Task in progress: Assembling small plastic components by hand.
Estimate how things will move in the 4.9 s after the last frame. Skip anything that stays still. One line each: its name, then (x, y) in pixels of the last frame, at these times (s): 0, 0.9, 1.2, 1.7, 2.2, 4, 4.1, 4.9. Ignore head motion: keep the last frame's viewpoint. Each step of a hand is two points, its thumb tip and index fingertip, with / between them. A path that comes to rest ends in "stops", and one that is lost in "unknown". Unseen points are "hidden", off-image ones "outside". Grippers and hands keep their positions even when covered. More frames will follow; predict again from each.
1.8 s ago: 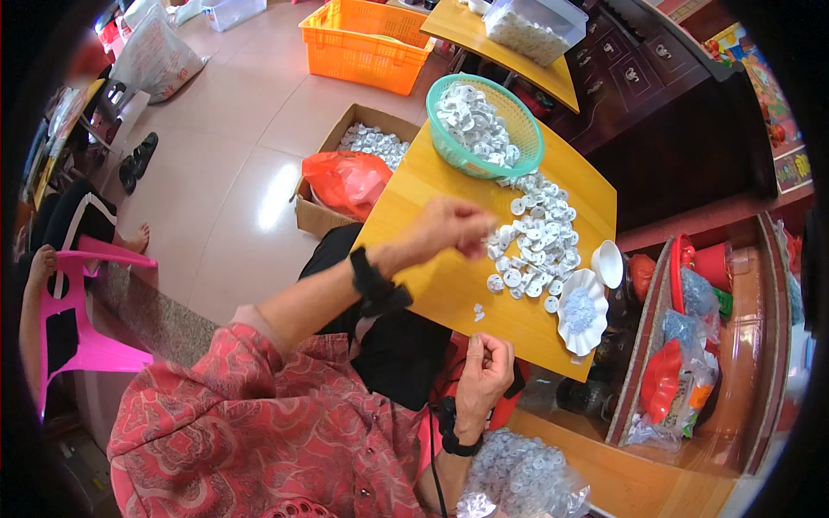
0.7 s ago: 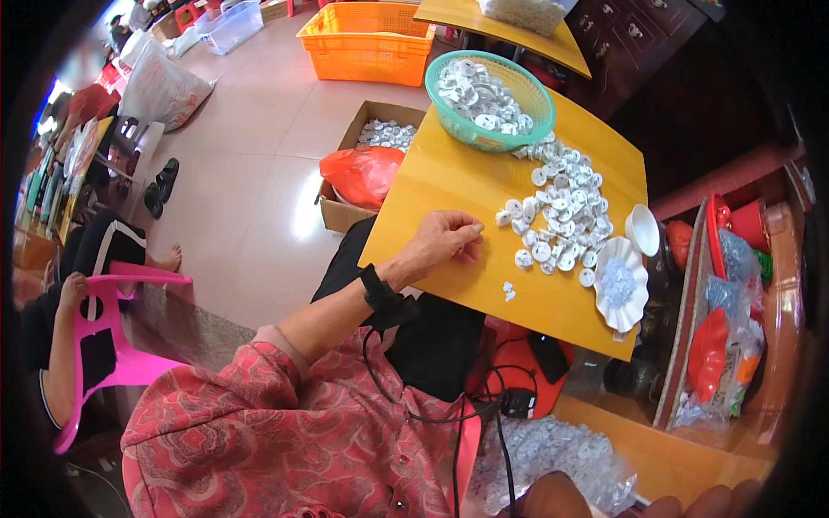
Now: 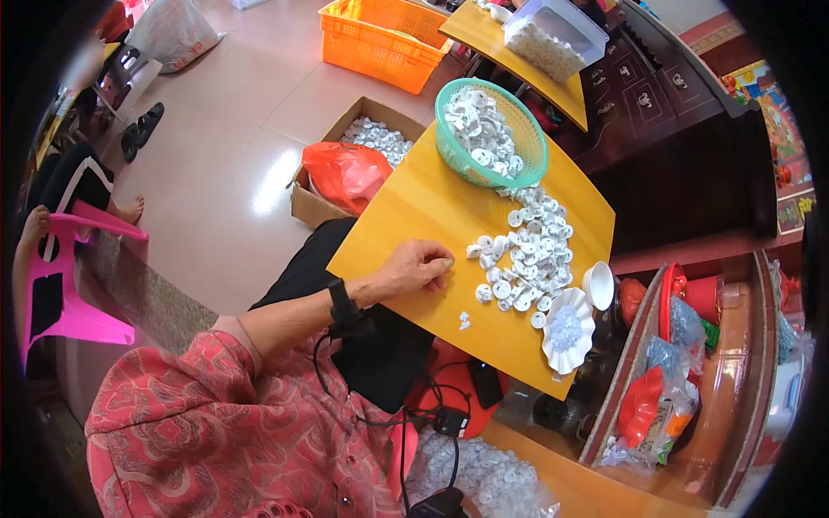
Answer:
white plastic disc: (483, 293) (483, 293) (483, 293) (487, 290) (478, 302) (458, 323) (458, 323) (467, 285)
tiny translucent plastic insert: (464, 325) (468, 324) (470, 335) (475, 340) (480, 346) (460, 330) (459, 330) (466, 286)
left hand: (450, 261)/(451, 266) (443, 331)/(459, 326) (443, 329)/(455, 322) (471, 316)/(481, 307) (476, 301)/(486, 298) (450, 321)/(466, 315) (450, 321)/(465, 316) (467, 273)/(473, 282)
right hand: (540, 490)/(554, 453) (468, 344)/(471, 333) (471, 350)/(479, 338) (465, 354)/(467, 351) (481, 353)/(481, 344) (465, 336)/(482, 329) (465, 336)/(481, 329) (468, 341)/(478, 337)

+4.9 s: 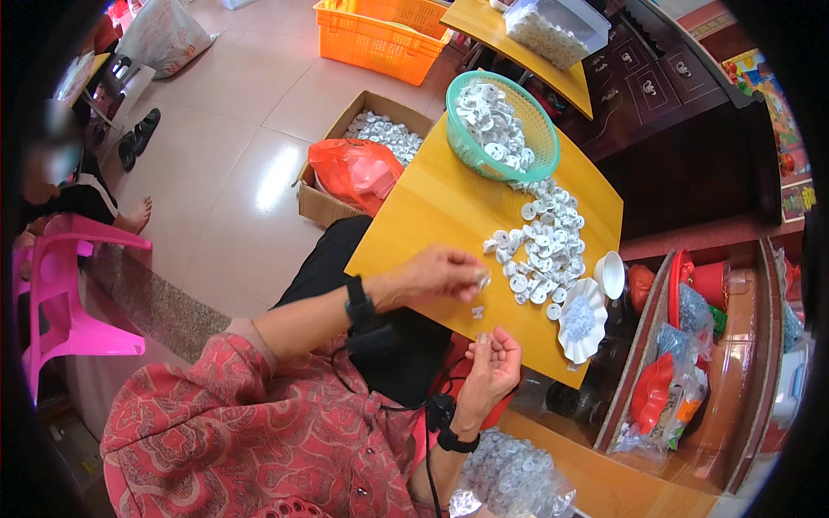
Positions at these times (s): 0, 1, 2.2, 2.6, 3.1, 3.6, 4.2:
white plastic disc: (490, 246) (490, 246) (487, 311) (483, 322) (480, 323) stops
tiny translucent plastic insert: (478, 315) (479, 320) (491, 338) (486, 334) (482, 331) stops
left hand: (484, 269)/(489, 277) (461, 317)/(473, 312) (482, 306)/(489, 304) (474, 320)/(487, 311) (469, 325)/(483, 314) (467, 336)/(480, 319) (469, 333)/(477, 317)

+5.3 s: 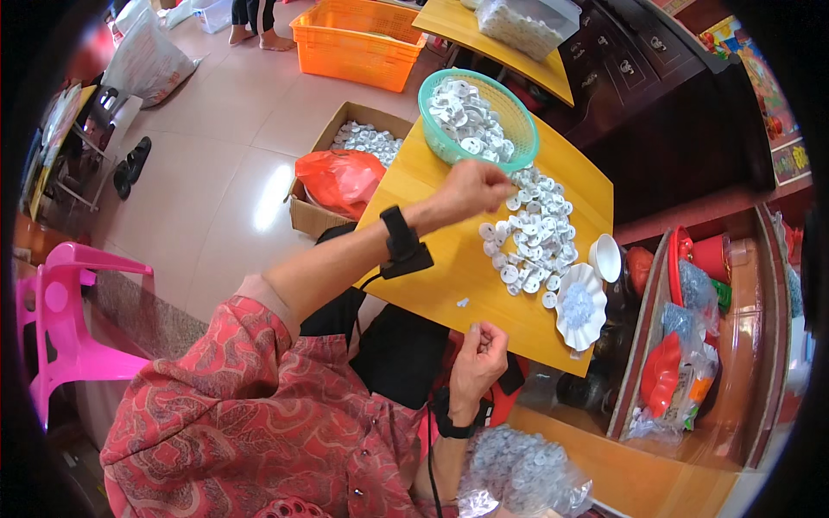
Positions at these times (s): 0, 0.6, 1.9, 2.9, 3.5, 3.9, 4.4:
white plastic disc: (509, 275) hidden hidden (465, 315) (462, 318) (457, 320) (454, 323)
tiny translucent plastic insert: (465, 302) (465, 302) (474, 321) (476, 328) (469, 324) (463, 324) (460, 327)
left hand: (512, 195)/(508, 192) (501, 282)/(506, 277) (440, 295)/(452, 288) (455, 319)/(471, 304) (457, 334)/(471, 312) (454, 337)/(468, 319) (453, 341)/(465, 322)
right hand: (478, 327)/(483, 329) (469, 322)/(473, 314) (479, 338)/(484, 322) (479, 331)/(486, 321) (475, 327)/(496, 317) (469, 327)/(486, 321) (468, 328)/(484, 322)

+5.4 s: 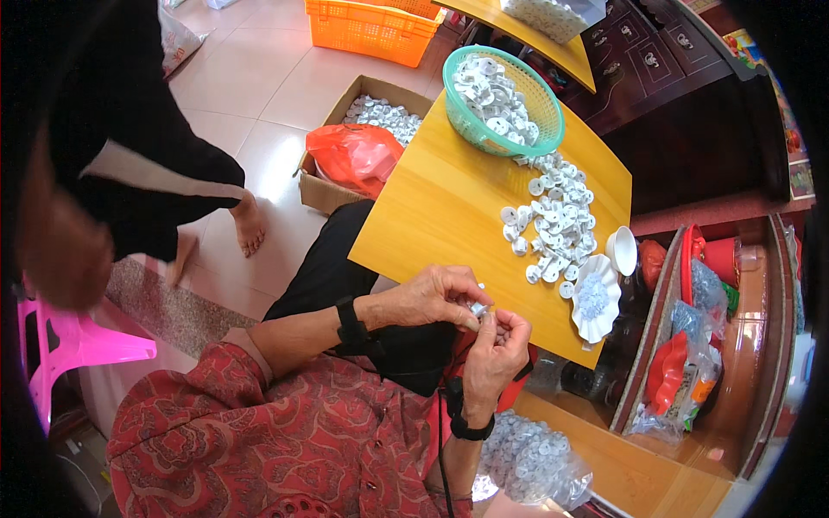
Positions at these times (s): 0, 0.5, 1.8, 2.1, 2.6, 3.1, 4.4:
white plastic disc: (519, 246) (519, 246) (519, 246) (519, 246) (519, 246) (519, 246) (496, 305)
tiny translucent plastic insert: (482, 286) (482, 286) (482, 286) (481, 287) (482, 287) (486, 295) (503, 315)
left hand: (472, 326)/(487, 306) (474, 323)/(489, 303) (453, 255)/(461, 246) (452, 295)/(469, 285) (453, 296)/(475, 287) (466, 279)/(476, 271) (488, 286)/(499, 296)
right hand: (490, 313)/(498, 315) (493, 311)/(498, 315) (496, 297)/(499, 286) (487, 306)/(489, 289) (486, 309)/(488, 295) (478, 319)/(486, 299) (502, 316)/(502, 316)

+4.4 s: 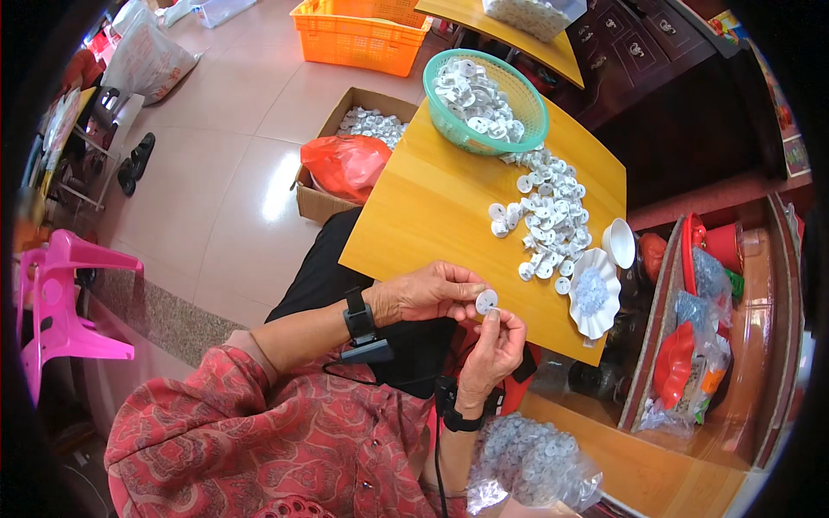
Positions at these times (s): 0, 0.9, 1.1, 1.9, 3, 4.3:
white plastic disc: (500, 228) (500, 228) (500, 228) (500, 228) (501, 227) (475, 291)
left hand: (478, 284)/(490, 293) (473, 285)/(477, 301) (474, 286)/(477, 302) (474, 286)/(473, 302) (500, 215)/(503, 208) (466, 279)/(479, 284)
right hand: (494, 313)/(494, 314) (486, 312)/(486, 315) (485, 311)/(485, 317) (481, 308)/(482, 313) (450, 300)/(470, 285) (490, 308)/(489, 305)

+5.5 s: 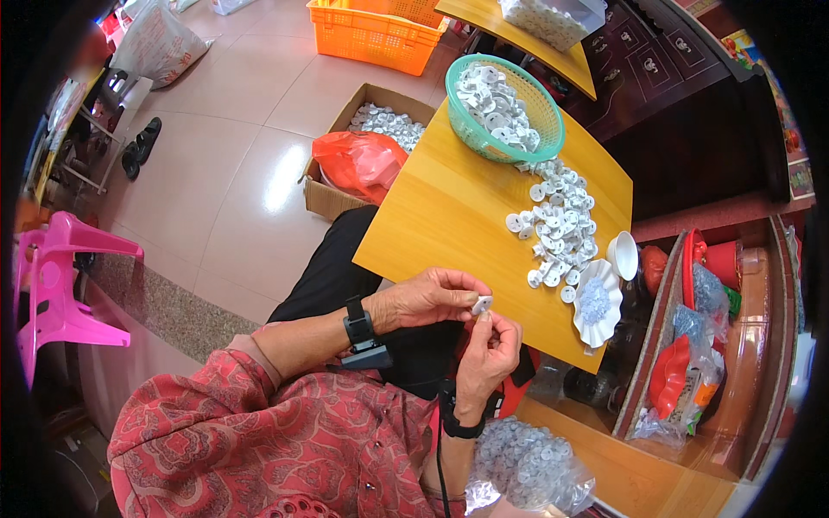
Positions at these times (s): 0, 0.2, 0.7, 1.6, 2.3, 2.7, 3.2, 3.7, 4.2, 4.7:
left hand: (471, 293)/(486, 292) (476, 298)/(488, 296) (477, 295)/(488, 293) (475, 293)/(489, 292) (527, 156)/(530, 159) (499, 195)/(496, 192) (458, 262)/(463, 251) stops
right hand: (486, 315)/(488, 319) (486, 315)/(489, 321) (487, 316)/(488, 319) (490, 317)/(483, 319) (486, 317)/(483, 321) (508, 322)/(507, 322) (593, 317)/(600, 316) (589, 302)/(599, 303) (600, 309)/(603, 309) (586, 301)/(587, 299)

